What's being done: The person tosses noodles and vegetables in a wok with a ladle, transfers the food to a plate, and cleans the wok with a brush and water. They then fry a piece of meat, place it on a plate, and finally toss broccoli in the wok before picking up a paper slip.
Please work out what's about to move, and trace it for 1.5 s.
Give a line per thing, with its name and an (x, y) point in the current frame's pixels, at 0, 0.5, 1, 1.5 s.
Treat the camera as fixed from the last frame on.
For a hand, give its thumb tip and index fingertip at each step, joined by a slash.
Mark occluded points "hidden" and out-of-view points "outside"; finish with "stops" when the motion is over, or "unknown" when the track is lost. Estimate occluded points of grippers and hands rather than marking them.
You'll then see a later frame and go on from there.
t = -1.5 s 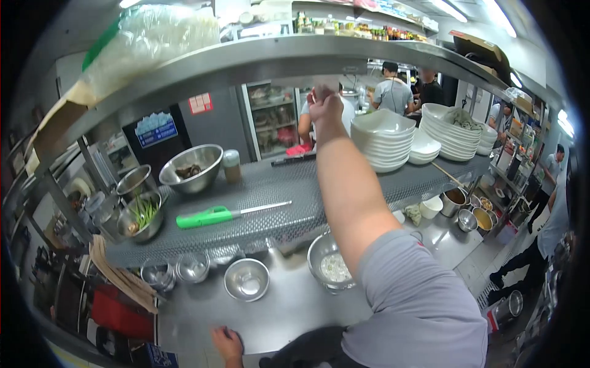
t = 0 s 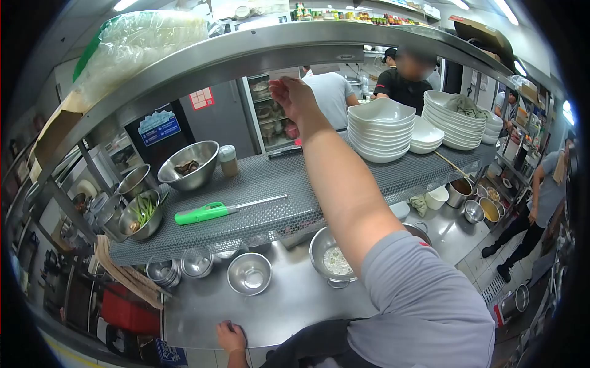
left hand: (233, 326)/(228, 323) (232, 325)/(228, 323) (233, 325)/(229, 322) (165, 315)/(150, 316)
right hand: (284, 77)/(281, 78) (291, 77)/(288, 78) (275, 83)/(274, 90) (298, 262)/(278, 249)

